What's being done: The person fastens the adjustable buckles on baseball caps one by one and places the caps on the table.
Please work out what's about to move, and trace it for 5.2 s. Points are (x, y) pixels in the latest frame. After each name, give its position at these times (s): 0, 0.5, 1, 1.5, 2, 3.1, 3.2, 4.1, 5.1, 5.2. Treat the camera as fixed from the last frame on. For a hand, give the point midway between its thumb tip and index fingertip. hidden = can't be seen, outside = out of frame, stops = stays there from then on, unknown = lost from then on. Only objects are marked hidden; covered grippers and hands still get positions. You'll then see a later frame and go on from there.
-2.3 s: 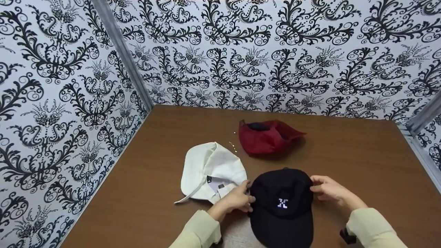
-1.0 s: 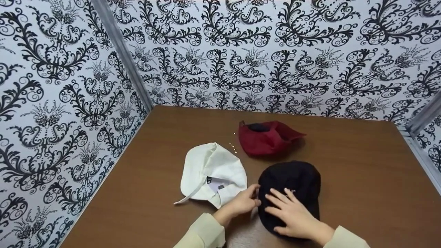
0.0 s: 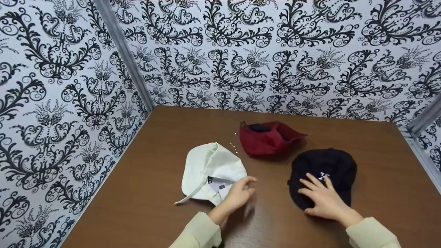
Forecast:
black baseball cap with white emblem: (323, 178) (336, 173) stops
white Colorado baseball cap: (213, 174) (214, 174) (213, 173) (218, 174) (242, 176) (266, 190) (267, 189) (264, 180) (272, 185) (273, 186)
left hand: (256, 187) (236, 178) (232, 172) (241, 181) (257, 195) (276, 214) (276, 211) (280, 197) (263, 192) (263, 191)
right hand: (303, 204) (317, 195) (315, 192) (309, 189) (300, 187) (292, 193) (294, 192) (283, 173) (298, 198) (299, 199)

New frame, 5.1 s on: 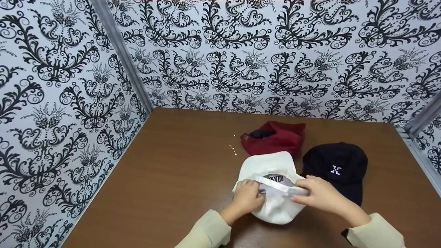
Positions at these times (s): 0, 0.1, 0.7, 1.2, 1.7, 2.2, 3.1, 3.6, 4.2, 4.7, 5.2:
left hand: (262, 194) (262, 192) (259, 189) (262, 187) (265, 184) (267, 186) (271, 193) (271, 194) (271, 194) (268, 193) (266, 192)
right hand: (297, 200) (298, 200) (302, 205) (299, 217) (294, 207) (298, 181) (286, 199) (283, 203) (281, 207) (278, 203) (293, 208)

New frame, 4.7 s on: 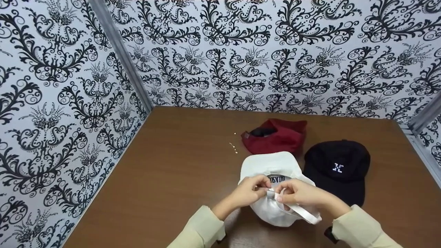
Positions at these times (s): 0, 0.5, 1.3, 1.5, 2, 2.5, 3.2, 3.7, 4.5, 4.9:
left hand: (269, 192) (267, 191) (271, 192) (270, 194) (266, 191) (272, 192) (272, 192) (273, 191) (270, 206) (270, 205)
right hand: (280, 202) (295, 207) (284, 198) (281, 197) (300, 206) (287, 201) (286, 198) (282, 197) (294, 199) (301, 197)

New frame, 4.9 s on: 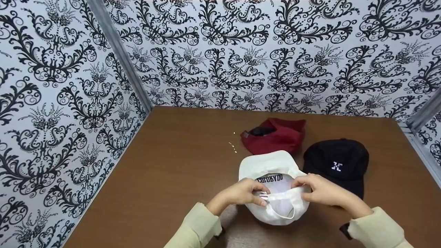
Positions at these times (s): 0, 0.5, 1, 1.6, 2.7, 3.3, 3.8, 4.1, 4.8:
white Colorado baseball cap: (274, 187) (272, 187) (274, 187) (275, 187) (273, 181) (270, 194) (266, 204) (266, 205) (269, 207)
left hand: (269, 204) (267, 201) (249, 202) (246, 182) (242, 163) (240, 168) (245, 175) (246, 177) (253, 181)
right hand: (300, 195) (301, 191) (304, 186) (302, 183) (307, 179) (302, 186) (302, 204) (302, 203) (285, 186)

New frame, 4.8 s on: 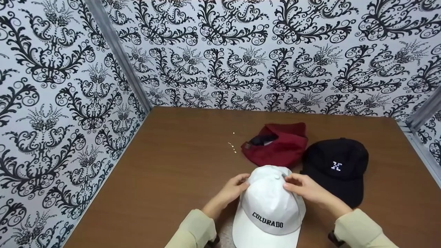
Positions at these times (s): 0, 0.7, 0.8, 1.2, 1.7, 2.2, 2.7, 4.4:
white Colorado baseball cap: (269, 207) (269, 208) (269, 208) (272, 209) (275, 211) stops
left hand: (252, 181) (253, 185) (253, 185) (256, 181) (254, 188) (252, 184) (257, 184) (246, 196)
right hand: (285, 186) (283, 188) (283, 188) (285, 186) (285, 186) (283, 183) (285, 191) (301, 201)

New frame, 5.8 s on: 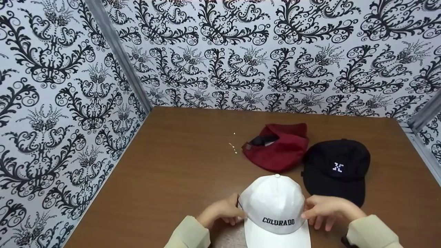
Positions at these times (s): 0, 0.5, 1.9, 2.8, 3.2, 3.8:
white Colorado baseball cap: (276, 211) (263, 202) (248, 182) (233, 160) (233, 153) (234, 152)
left hand: (245, 212) (237, 193) (236, 209) (227, 187) (225, 180) (226, 181)
right hand: (305, 216) (290, 202) (269, 207) (257, 194) (257, 191) (270, 171)

